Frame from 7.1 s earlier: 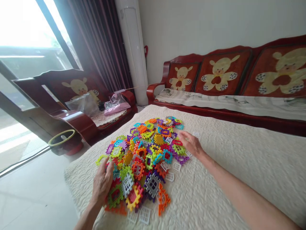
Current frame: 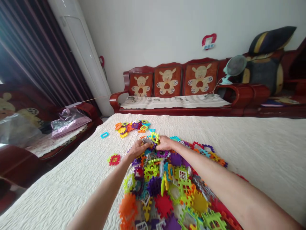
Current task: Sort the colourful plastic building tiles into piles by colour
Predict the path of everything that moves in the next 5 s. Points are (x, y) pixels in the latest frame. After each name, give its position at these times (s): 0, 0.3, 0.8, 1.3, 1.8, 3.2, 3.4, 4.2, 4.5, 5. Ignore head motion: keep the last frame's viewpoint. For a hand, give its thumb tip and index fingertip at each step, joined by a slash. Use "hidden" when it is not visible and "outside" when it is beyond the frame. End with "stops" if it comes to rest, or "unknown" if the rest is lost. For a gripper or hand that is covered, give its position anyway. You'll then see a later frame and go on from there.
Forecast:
heap of colourful plastic tiles: (167, 182) (175, 192) (180, 190) (177, 193) (181, 202) (166, 164) (166, 164) (166, 164) (166, 172) (169, 163)
left hand: (150, 143)/(149, 143) (158, 159)/(160, 148) outside/(133, 208) outside/(140, 190) outside/(148, 207) (136, 139)/(136, 134) (137, 130)/(135, 124) (146, 127)/(140, 123) (147, 135)/(145, 130) (151, 120)/(147, 119)
right hand: (158, 148)/(155, 144) (173, 164)/(165, 155) (239, 178)/(232, 167) (215, 175)/(210, 162) outside/(229, 202) (193, 162)/(189, 152) (190, 159)/(186, 151) (190, 160)/(187, 153) stops

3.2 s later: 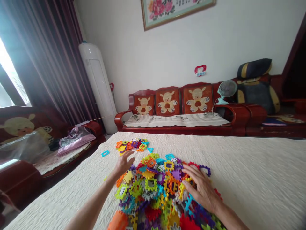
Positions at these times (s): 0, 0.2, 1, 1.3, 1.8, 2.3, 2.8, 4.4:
heap of colourful plastic tiles: (160, 192) (160, 192) (160, 192) (161, 196) (163, 185) (166, 188) (159, 187) (156, 184)
left hand: (134, 158)/(134, 153) (136, 149)/(134, 143) (145, 146)/(140, 142) (145, 155)/(144, 149) (150, 139)/(146, 138) (156, 146)/(154, 145) (152, 153)/(151, 155) (130, 141)/(127, 139)

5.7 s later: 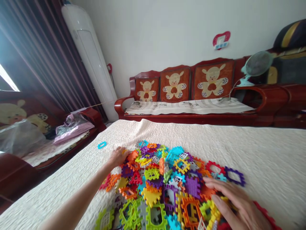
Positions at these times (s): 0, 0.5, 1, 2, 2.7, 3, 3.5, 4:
heap of colourful plastic tiles: (162, 188) (162, 188) (167, 201) outside outside outside outside outside
left hand: (130, 151)/(129, 152) (107, 143)/(104, 141) (138, 144)/(139, 142) (124, 152)/(127, 148) (145, 171)/(144, 161) (161, 174)/(159, 160) (135, 164)/(138, 163) (156, 140)/(153, 141)
right hand: (214, 195)/(207, 186) (213, 193)/(206, 185) (213, 171)/(212, 161) outside/(279, 210) outside/(260, 211) outside/(261, 216) outside/(262, 221) outside/(268, 225)

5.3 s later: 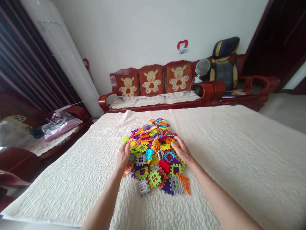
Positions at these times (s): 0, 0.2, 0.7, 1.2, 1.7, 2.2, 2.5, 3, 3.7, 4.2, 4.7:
yellow square frame tile: hidden (179, 147) (179, 147) (179, 147) (179, 150) (181, 151) (181, 150) (225, 142) (234, 141) stops
right hand: (174, 144)/(174, 138) (178, 174)/(179, 152) (162, 182)/(166, 154) (181, 151)/(183, 141) (179, 155)/(180, 145) (180, 156)/(181, 144) (182, 156)/(181, 146) (225, 147)/(223, 139) (237, 146)/(232, 140) (234, 143)/(229, 141) (236, 143)/(231, 140)

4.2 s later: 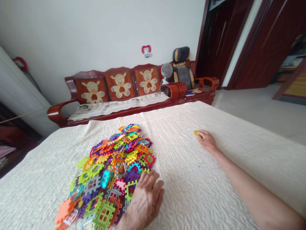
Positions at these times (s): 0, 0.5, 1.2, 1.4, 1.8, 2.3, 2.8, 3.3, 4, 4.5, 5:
red square frame tile: (150, 159) (150, 159) (150, 159) (150, 159) (150, 159) (150, 159) (150, 159) (153, 158) (210, 145) (211, 146) (213, 145)
left hand: (160, 189)/(164, 184) (167, 194)/(168, 194) (167, 189)/(171, 190) (168, 190)/(170, 191) (168, 189)/(169, 189) (168, 194)/(171, 187) (168, 197)/(171, 182) (164, 195)/(170, 182) (157, 192)/(169, 183) (158, 192)/(169, 183) (162, 193)/(170, 183)
right hand: (199, 136)/(195, 134) (200, 135)/(196, 133) (156, 150)/(153, 146) (142, 153)/(143, 147) (147, 147)/(146, 147) (149, 149)/(147, 145) (151, 155)/(151, 147) (154, 164)/(154, 154) (210, 150)/(209, 145) (210, 148)/(211, 144) (210, 147)/(214, 141)

